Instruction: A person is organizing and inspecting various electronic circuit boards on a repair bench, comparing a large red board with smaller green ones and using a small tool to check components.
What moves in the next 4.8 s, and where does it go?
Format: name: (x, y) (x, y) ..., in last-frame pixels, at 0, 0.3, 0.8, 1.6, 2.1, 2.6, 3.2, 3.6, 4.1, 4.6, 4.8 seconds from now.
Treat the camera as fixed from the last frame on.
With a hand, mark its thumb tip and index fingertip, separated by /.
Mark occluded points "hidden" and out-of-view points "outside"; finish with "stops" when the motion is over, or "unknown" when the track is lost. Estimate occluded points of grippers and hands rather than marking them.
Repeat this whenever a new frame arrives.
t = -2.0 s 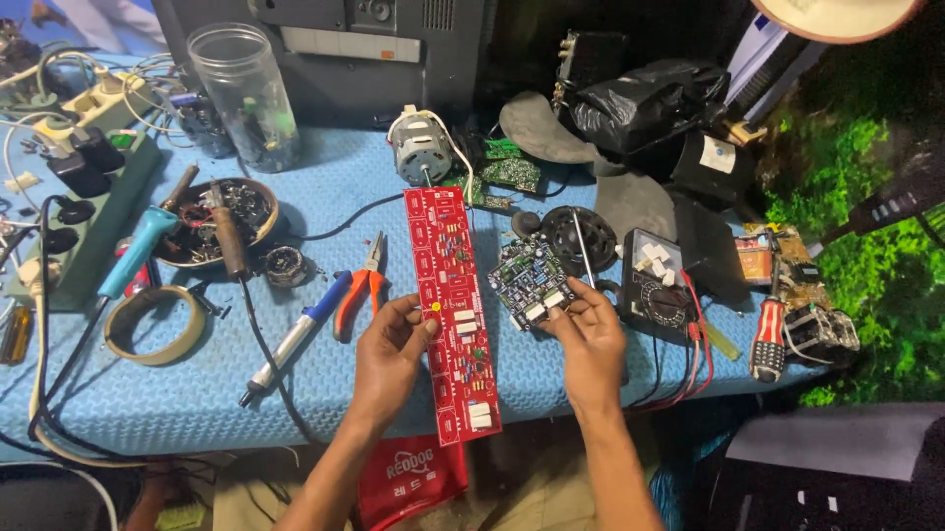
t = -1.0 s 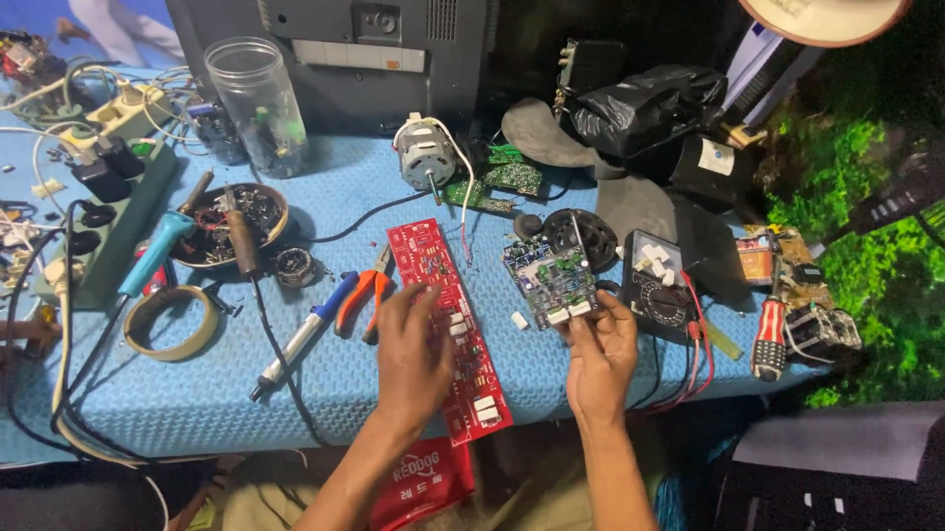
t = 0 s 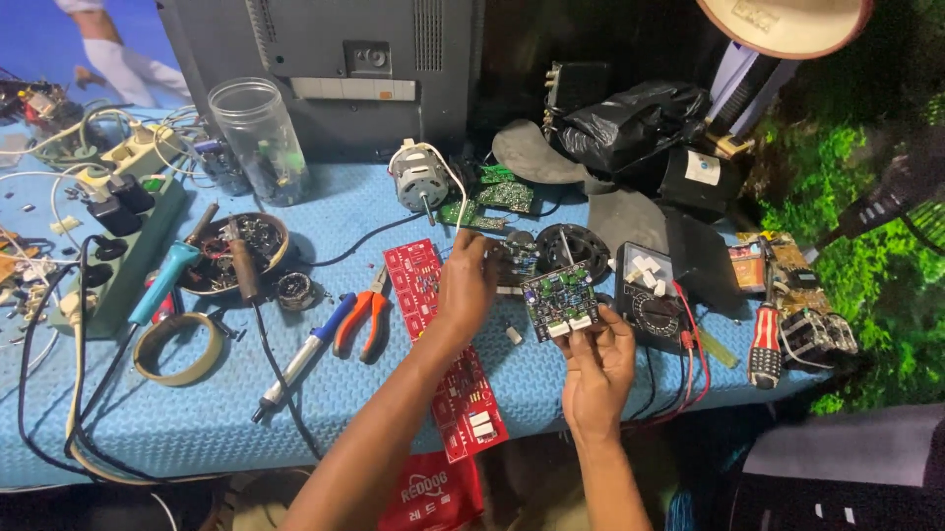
small square circuit board with red back: (561, 302) (561, 298) (544, 287) (516, 294) (541, 303) (566, 332) (572, 336) stops
small square circuit board with red back: (511, 267) (485, 273) (488, 304) (488, 308) (523, 316) (525, 313) (527, 318) (527, 322) stops
left hand: (490, 256)/(498, 250) (460, 260)/(458, 247) (476, 301)/(460, 269) (476, 300)/(464, 270) (503, 323)/(499, 303) (527, 344)/(525, 334) (539, 356)/(534, 342) (540, 357)/(536, 342) (540, 358)/(531, 325) stops
right hand: (576, 337)/(601, 311) (576, 333)/(599, 307) (556, 326)/(576, 297) (531, 324)/(545, 303) (527, 324)/(547, 302) (515, 337)/(540, 304) (526, 343)/(552, 311) (561, 378)/(584, 350) (575, 397)/(598, 366) stops

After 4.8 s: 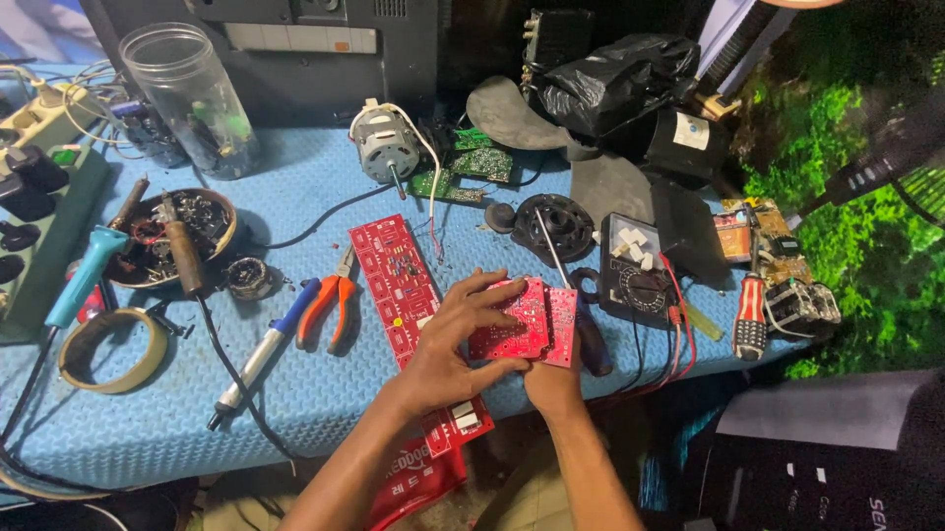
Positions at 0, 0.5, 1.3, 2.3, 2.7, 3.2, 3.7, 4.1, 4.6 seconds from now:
left hand: (534, 365)/(521, 324) (531, 365)/(520, 326) (532, 365)/(519, 328) (532, 371)/(518, 316) (525, 369)/(510, 314) (524, 370)/(507, 312) (523, 362)/(496, 310) (522, 360)/(496, 316) (524, 362)/(506, 324)
right hand: (562, 388)/(585, 355) (562, 388)/(585, 353) (564, 390)/(587, 355) (570, 394)/(592, 356) (574, 394)/(596, 354) (576, 394)/(597, 353) (565, 388)/(585, 345) (567, 391)/(586, 346) (528, 351)/(551, 300)

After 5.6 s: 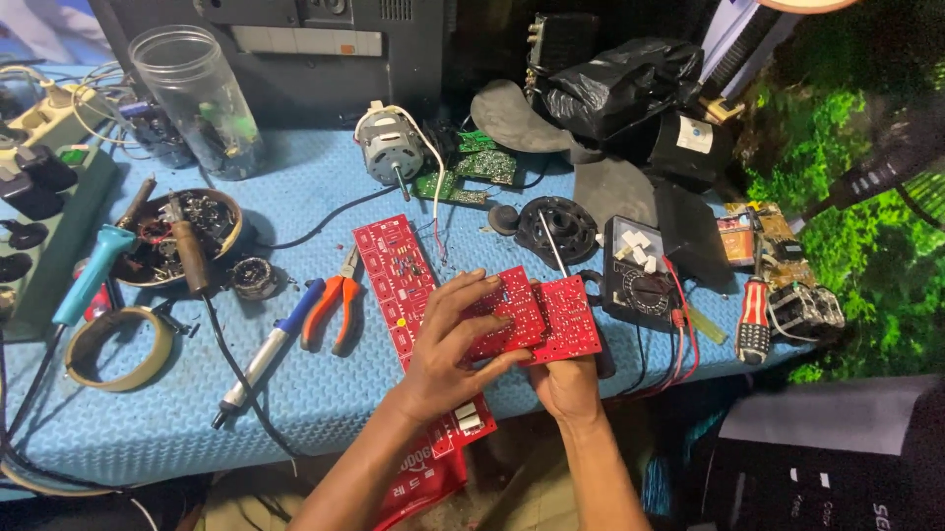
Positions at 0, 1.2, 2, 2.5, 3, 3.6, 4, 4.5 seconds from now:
right hand: (518, 344)/(541, 292) (533, 367)/(551, 303) (543, 371)/(554, 301) (547, 374)/(553, 299) (547, 375)/(553, 300) (537, 380)/(549, 302) stops

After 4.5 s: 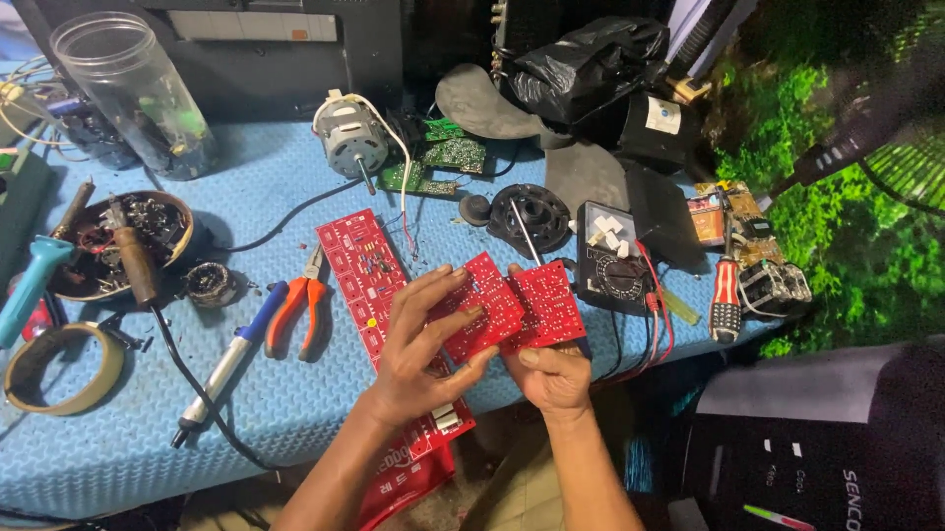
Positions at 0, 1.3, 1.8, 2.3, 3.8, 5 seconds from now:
small square circuit board with red back: (475, 305) (450, 291) (438, 285) stops
left hand: (496, 346)/(483, 310) (476, 324)/(451, 288) (463, 316)/(438, 279) stops

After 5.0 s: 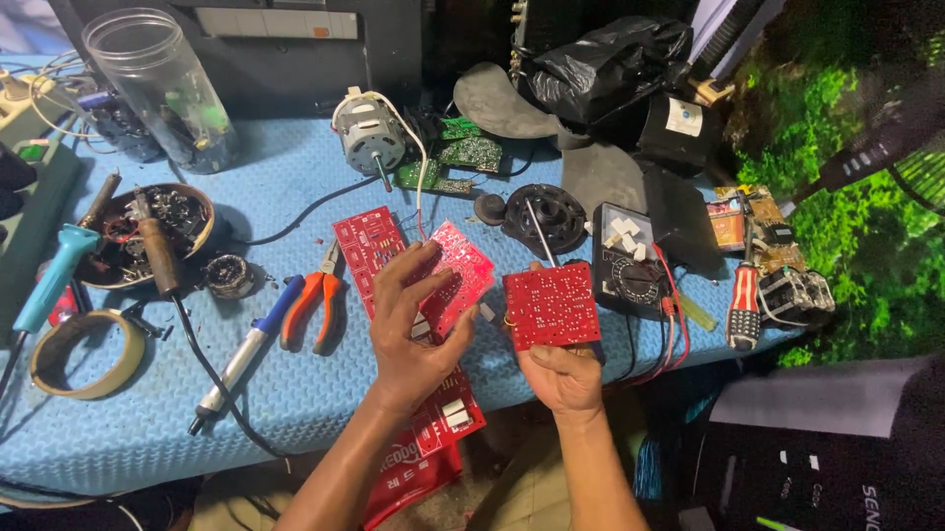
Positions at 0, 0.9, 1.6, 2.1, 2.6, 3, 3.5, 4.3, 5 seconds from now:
small square circuit board with red back: (552, 305) (550, 302) (545, 307) (545, 307) (546, 308) (541, 334) (530, 368) (544, 302) (545, 297)
left hand: (476, 308)/(453, 273) (475, 305)/(452, 269) (474, 307)/(452, 271) (477, 305)/(454, 272) (478, 301)/(457, 271) (481, 302)/(470, 276) (481, 302)/(474, 281) (483, 315)/(477, 297) (477, 311)/(483, 304)
right hand: (531, 353)/(556, 275) (529, 348)/(545, 284) (522, 348)/(541, 281) (519, 347)/(541, 284) (520, 350)/(539, 283) (511, 349)/(531, 314) (529, 365)/(538, 354) (523, 324)/(536, 291) (521, 322)/(536, 289)

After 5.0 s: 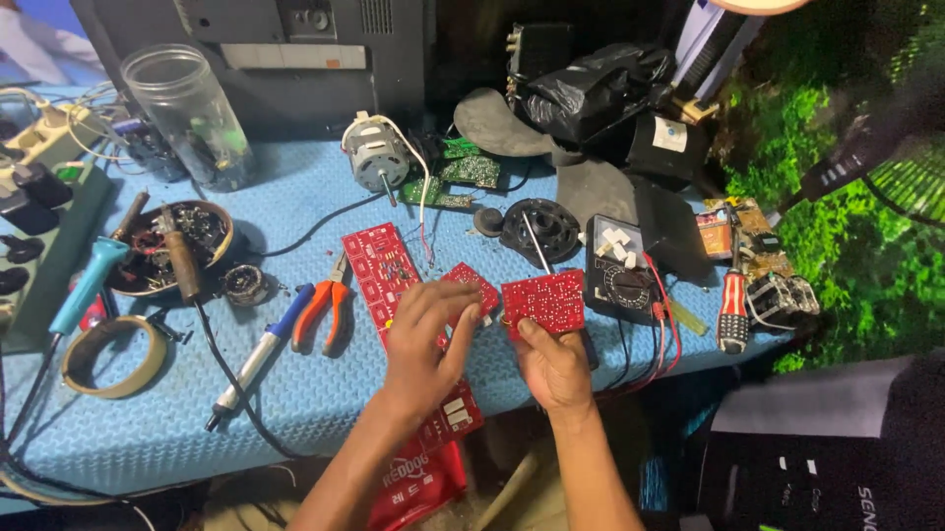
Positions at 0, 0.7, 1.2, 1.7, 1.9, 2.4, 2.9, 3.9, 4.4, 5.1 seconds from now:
small square circuit board with red back: (543, 304) (532, 293) (534, 294) (528, 261) (527, 249) (523, 253) (530, 256) (526, 261) (526, 252) (529, 253)
right hand: (521, 327)/(535, 296) (521, 321)/(532, 295) (551, 298)/(542, 270) (541, 260)/(533, 243) (535, 248)/(528, 237) (522, 253)/(522, 252) (527, 251)/(530, 251) (534, 258)/(539, 259) stops

